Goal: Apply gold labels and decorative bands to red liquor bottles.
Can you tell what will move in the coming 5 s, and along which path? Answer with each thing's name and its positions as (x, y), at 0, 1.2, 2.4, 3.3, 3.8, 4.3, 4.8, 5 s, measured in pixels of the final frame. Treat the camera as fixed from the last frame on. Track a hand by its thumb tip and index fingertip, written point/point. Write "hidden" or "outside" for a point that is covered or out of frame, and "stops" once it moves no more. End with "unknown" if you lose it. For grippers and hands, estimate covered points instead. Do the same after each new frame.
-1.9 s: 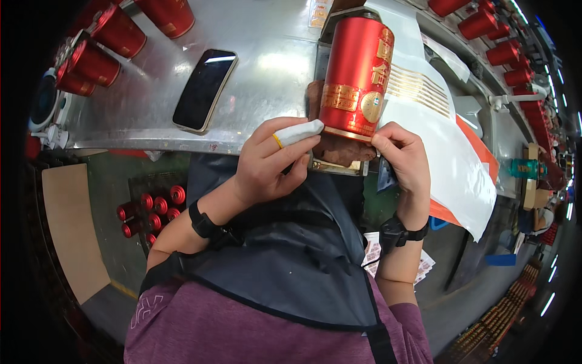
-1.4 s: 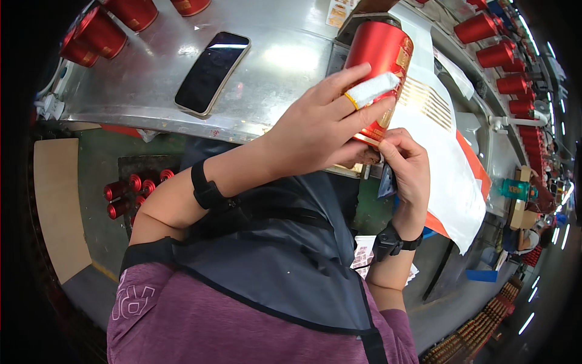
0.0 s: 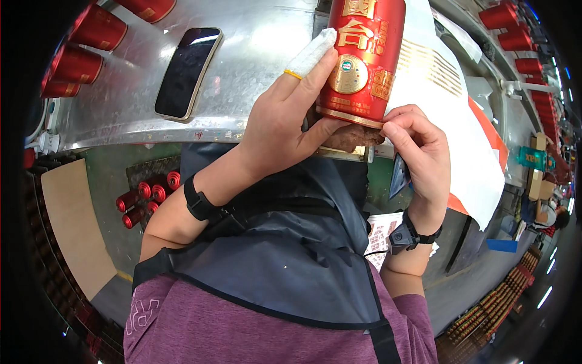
red liquor bottle with gold labels: (361, 56) (361, 61) (361, 55) (350, 48) (354, 47) (361, 49) (359, 47) (354, 47)
dark blue plastic scraper: (399, 177) (401, 179) (399, 171) (387, 170) (382, 171) (394, 176) (387, 172) (385, 169)
left hand: (344, 122)/(338, 51) (342, 123)/(332, 52) (311, 136)/(335, 122) (326, 146)/(354, 143) (334, 141)/(365, 134) (344, 125)/(356, 66) (343, 127)/(348, 65) (315, 130)/(331, 95)
right hand: (383, 129)/(384, 130) (386, 129)/(386, 130) (378, 124)/(382, 130) (364, 121)/(372, 127) (363, 120)/(370, 125) (376, 125)/(379, 129) (367, 120)/(370, 124) (365, 119)/(370, 126)

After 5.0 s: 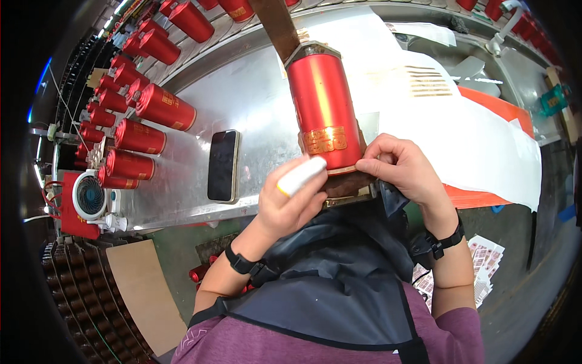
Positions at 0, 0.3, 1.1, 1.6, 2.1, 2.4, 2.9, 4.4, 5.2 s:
left hand: (322, 186)/(317, 158) (319, 191)/(332, 178) (339, 188)/(352, 183) (342, 181)/(359, 160) (344, 172)/(326, 127) (322, 191)/(324, 171) (326, 193)/(344, 189) (332, 169)/(313, 128) (324, 169)/(306, 130)

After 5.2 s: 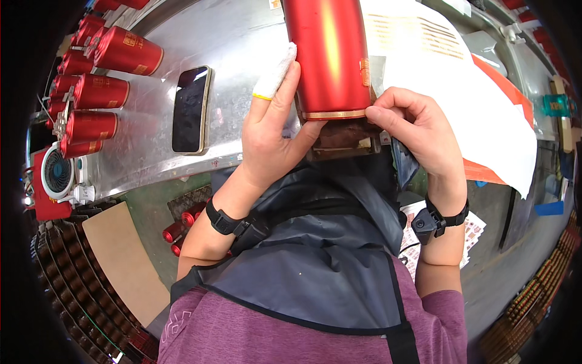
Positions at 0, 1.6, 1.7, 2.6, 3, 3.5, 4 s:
dark blue plastic scraper: (404, 164) (390, 132) (390, 131) (389, 131) (393, 130) stops
left hand: (317, 114)/(300, 62) (330, 144)/(350, 117) (331, 144)/(352, 117) (328, 142)/(352, 119) (332, 139)/(359, 117) (328, 146)/(345, 118) (333, 143)/(362, 118)
right hand: (367, 111)/(371, 120) (390, 130)/(388, 99) (391, 127)/(388, 99) (390, 126)/(387, 99) (392, 124)/(390, 98) (393, 124)/(392, 99) (396, 122)/(394, 98)

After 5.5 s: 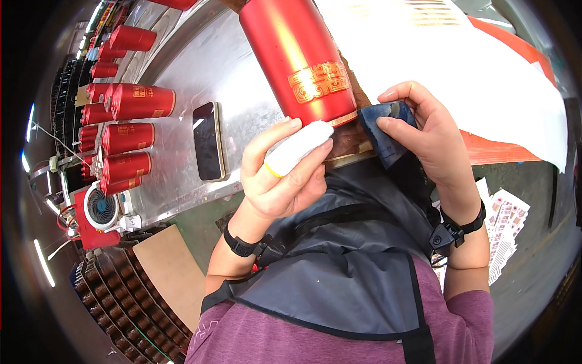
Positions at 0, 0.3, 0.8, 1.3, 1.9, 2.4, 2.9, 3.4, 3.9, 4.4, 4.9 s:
red liquor bottle with gold labels: (298, 60) (296, 60) (298, 58) (293, 62) (298, 59) (304, 55) (289, 64) (313, 56) (304, 59) (306, 58) (310, 60)
dark blue plastic scraper: (387, 130) (387, 131) (402, 100) (361, 47) (366, 47) (374, 26) (352, 67) (360, 91) (363, 111) (350, 65) (340, 63)
left hand: (319, 159)/(326, 142) (340, 153)/(351, 132) (302, 153)/(306, 131) (306, 164)/(314, 151) (309, 155)/(320, 141) (323, 156)/(335, 143) (339, 121)/(274, 41) (352, 105)/(290, 28) (349, 89)/(267, 32) (352, 109)/(276, 35) (347, 102)/(275, 39)
right hand: (380, 120)/(380, 102) (379, 123)/(379, 105) (397, 60)/(384, 66) (299, 17)/(316, 47) (279, 32)/(307, 24) outside/(330, 20) (373, 68)/(329, 54) (379, 98)/(331, 77) (375, 110)/(338, 90) (346, 88)/(337, 59) (337, 81)/(332, 58)

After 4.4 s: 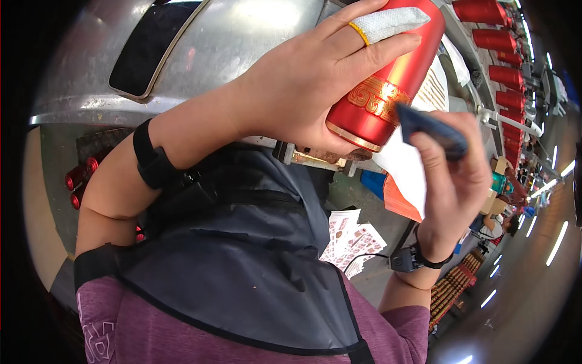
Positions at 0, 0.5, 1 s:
dark blue plastic scraper: (431, 131) (422, 118) (416, 124)
left hand: (361, 128)/(403, 35) (358, 118)/(395, 34) (362, 120)/(415, 37)
right hand: (408, 134)/(425, 114) (404, 120)/(419, 105) (402, 127)/(411, 109)

